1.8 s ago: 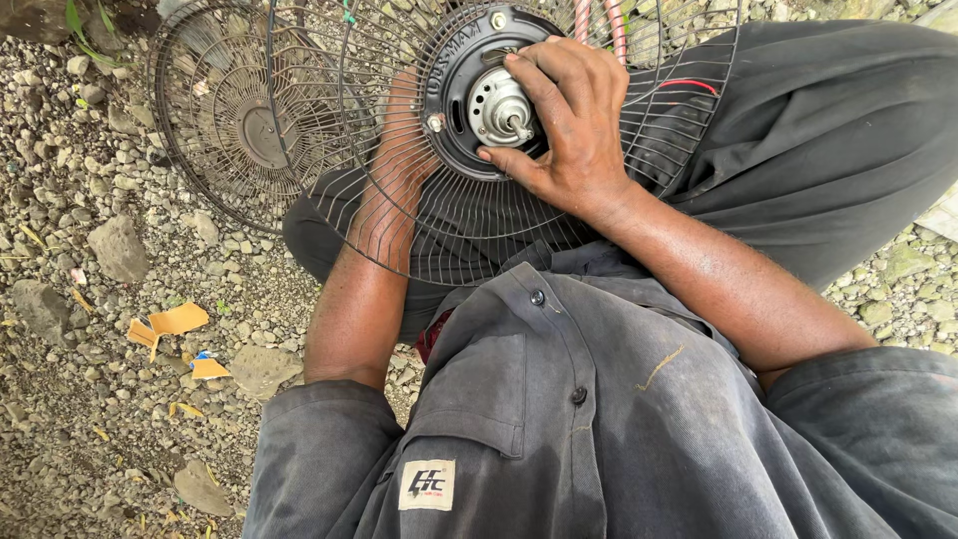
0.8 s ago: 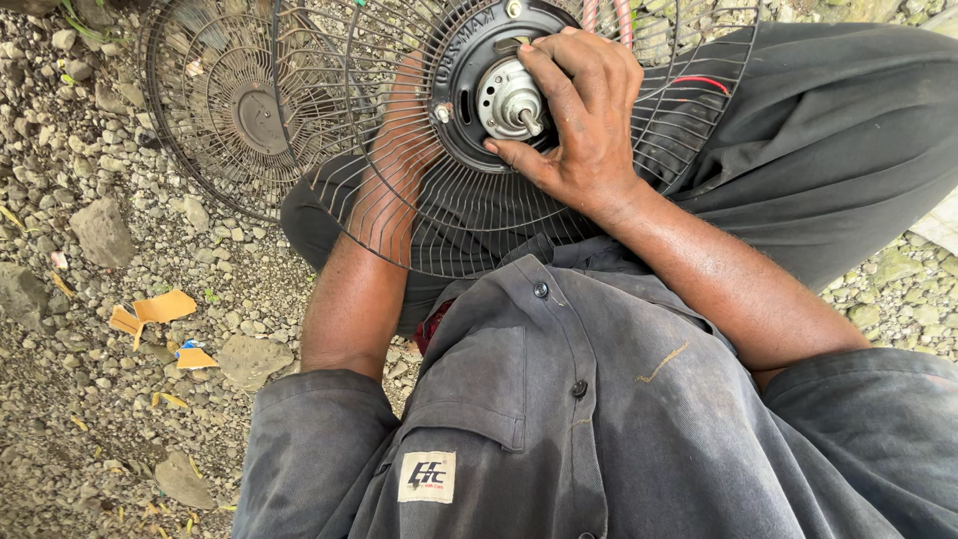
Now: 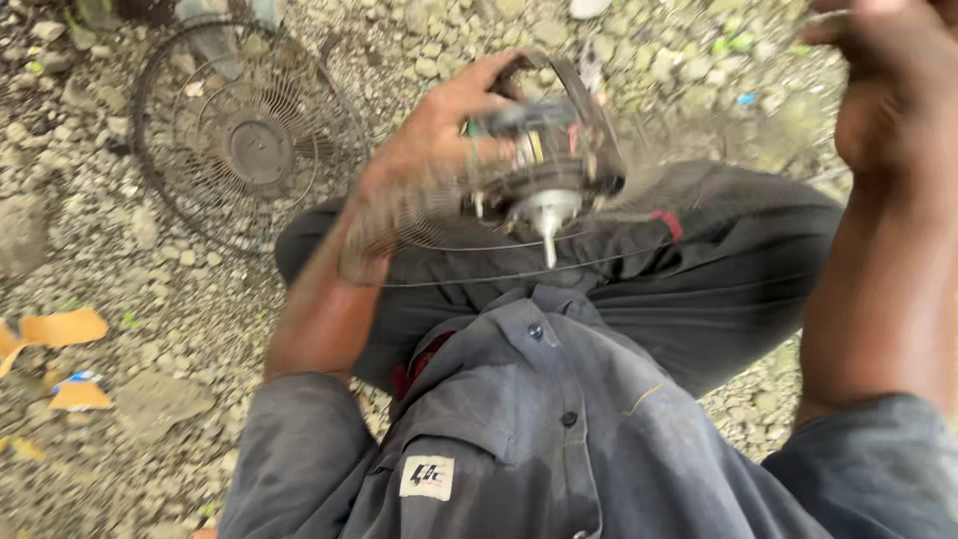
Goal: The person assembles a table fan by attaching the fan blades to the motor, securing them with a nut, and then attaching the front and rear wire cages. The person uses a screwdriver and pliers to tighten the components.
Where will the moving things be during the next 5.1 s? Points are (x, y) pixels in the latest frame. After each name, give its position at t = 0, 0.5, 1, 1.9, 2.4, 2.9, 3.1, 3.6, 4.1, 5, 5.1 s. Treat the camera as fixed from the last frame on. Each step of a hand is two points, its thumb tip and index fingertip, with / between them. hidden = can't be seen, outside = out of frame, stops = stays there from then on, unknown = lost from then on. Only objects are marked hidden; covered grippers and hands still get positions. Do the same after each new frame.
wire fan cage with motor: (539, 187) (549, 232) (575, 214) (555, 145) (544, 147) (536, 150) stops
left hand: (508, 158)/(520, 108) (545, 189)/(570, 165) unknown
right hand: (830, 41)/(815, 21) (593, 242)/(582, 192) (596, 166)/(576, 153) (597, 125)/(600, 112) (588, 200)/(570, 106) (570, 168)/(580, 118) (560, 158)/(586, 107) (570, 164)/(591, 111) (577, 147)/(596, 113) (588, 172)/(602, 126) (592, 175)/(602, 125)

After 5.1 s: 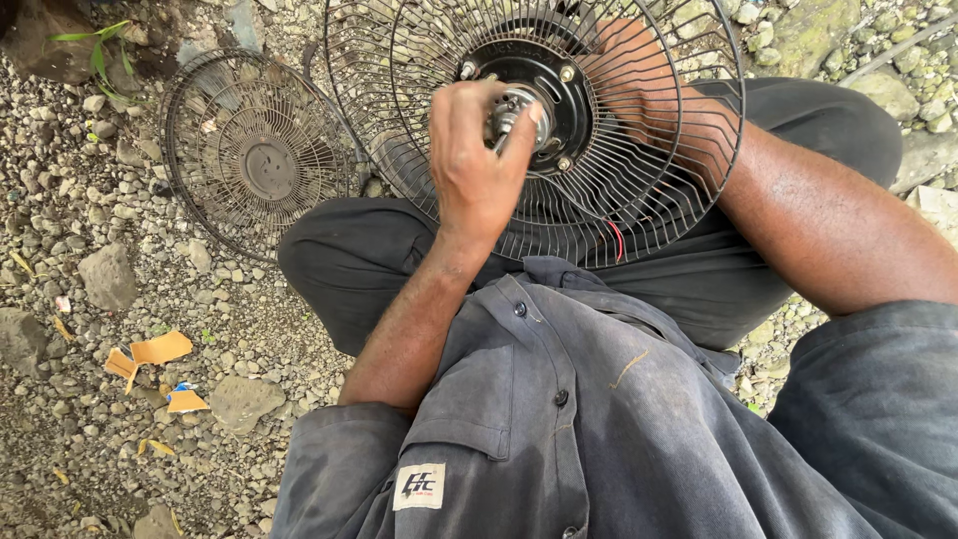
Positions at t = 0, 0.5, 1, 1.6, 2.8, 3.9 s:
wire fan cage with motor: (527, 108) (530, 110) (531, 110) (532, 110) (531, 85) (513, 57)
left hand: (528, 113)/(506, 97) (545, 130)/(521, 98) (544, 138)/(524, 96) (543, 142)/(509, 92) (514, 114)/(494, 106) (498, 217)/(481, 202)
right hand: (605, 120)/(606, 64) (605, 117)/(595, 67) (604, 120)/(598, 69) (614, 119)/(600, 68) (616, 102)/(606, 63) (570, 91)/(553, 67)

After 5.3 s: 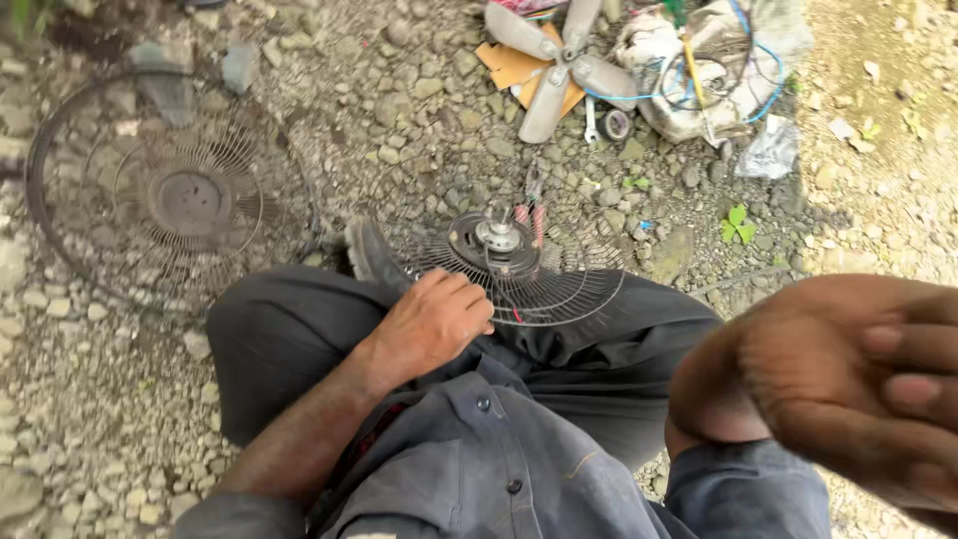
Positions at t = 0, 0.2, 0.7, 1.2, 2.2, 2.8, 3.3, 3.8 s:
wire fan cage with motor: (495, 244) (486, 241) (472, 206) (464, 201) (501, 238) (498, 237) (495, 239) (490, 242)
gray metal fan blades: (564, 58) (564, 58) (562, 52) (564, 55) (569, 56) (566, 80) (628, 73) (694, 68)
left hand: (489, 334)/(477, 321) (484, 331)/(473, 315) (481, 314)/(465, 287) (472, 278)/(455, 268) (512, 219)/(508, 212) (519, 216)/(525, 212) (518, 221)/(532, 221) (539, 141)/(546, 66)
right hand: (842, 312)/(862, 310) outside (562, 51)/(569, 35) (564, 53)/(573, 32) (564, 90)/(573, 74) (531, 85)/(586, 49) (620, 81)/(645, 50) (731, 143)/(720, 97)

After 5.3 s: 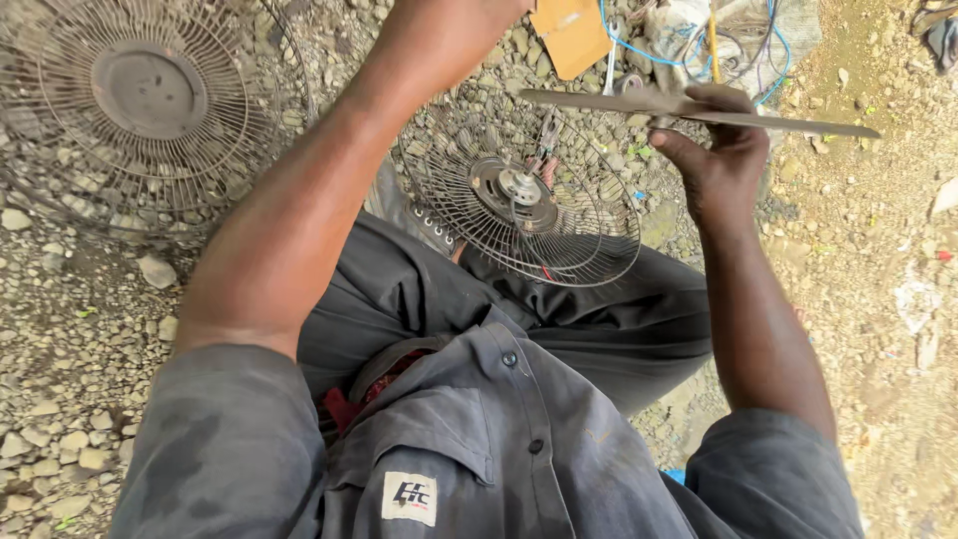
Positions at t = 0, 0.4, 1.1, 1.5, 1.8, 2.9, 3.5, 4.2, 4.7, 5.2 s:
wire fan cage with motor: (515, 193) (524, 198) (525, 242) (534, 219) (584, 216) (584, 216) (584, 216) (584, 216) (504, 194) (505, 199)
gray metal fan blades: (681, 109) (720, 133) (560, 145) (516, 144) (505, 139) (499, 139) (491, 143) (492, 149) (499, 147) (558, 162)
left hand: (523, 4)/(495, 17) (549, 291)/(534, 265) (573, 227)/(515, 208) (538, 191)/(511, 182) (611, 267)/(618, 257) (694, 522)/(650, 473) (721, 447)/(728, 436) (575, 129)/(584, 122) (524, 128)/(499, 113) (541, 132)/(521, 104)
right hand: (651, 133)/(688, 98) (713, 151)/(734, 144) (562, 164)/(572, 140) (521, 160)/(525, 138) (510, 160)/(515, 139) (503, 163)/(510, 145) (522, 173)/(497, 144) (526, 177)/(492, 148) (523, 199)/(488, 151) (673, 107)/(675, 98)

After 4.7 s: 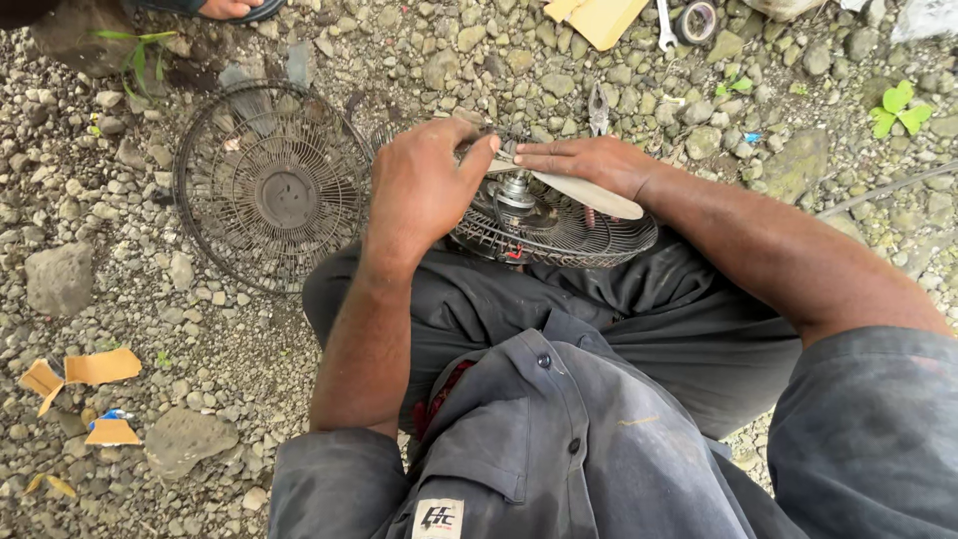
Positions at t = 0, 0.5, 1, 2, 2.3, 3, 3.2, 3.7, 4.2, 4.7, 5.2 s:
gray metal fan blades: (507, 157) (530, 159) (529, 147) (532, 176) (530, 157) (527, 152) (527, 155) stops
green-handled screwdriver with yellow shaft: hidden hidden hidden (190, 170) (184, 193) (166, 261) (244, 241) (356, 198) (366, 199) stops
left hand: (490, 140)/(471, 133) (495, 140)/(476, 120) (499, 131)/(481, 116) outside unknown
right hand: (573, 192)/(515, 160) (753, 19)/(755, 7) outside (517, 151)/(494, 121) (547, 162)/(531, 98) (540, 183)/(526, 135) (540, 183)/(524, 138) (543, 184)/(520, 145) (544, 182)/(522, 145) (546, 179)/(521, 146) (545, 174)/(519, 148)

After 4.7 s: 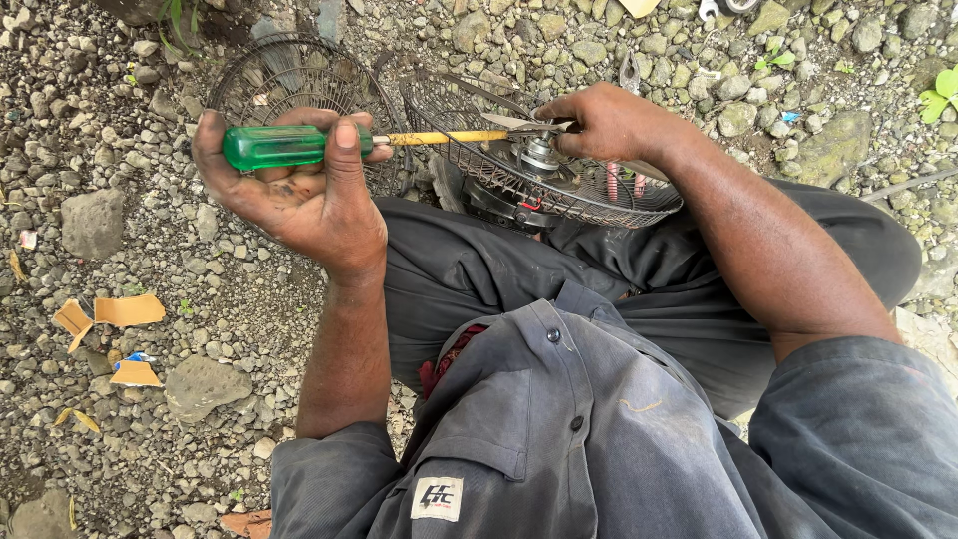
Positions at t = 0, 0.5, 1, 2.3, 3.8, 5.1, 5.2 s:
left hand: (338, 127)/(207, 122) (348, 136)/(208, 127) (344, 152)/(217, 132) (262, 189)/(212, 148) (252, 185)/(214, 140) (289, 169)/(218, 139) (284, 176)/(207, 136)

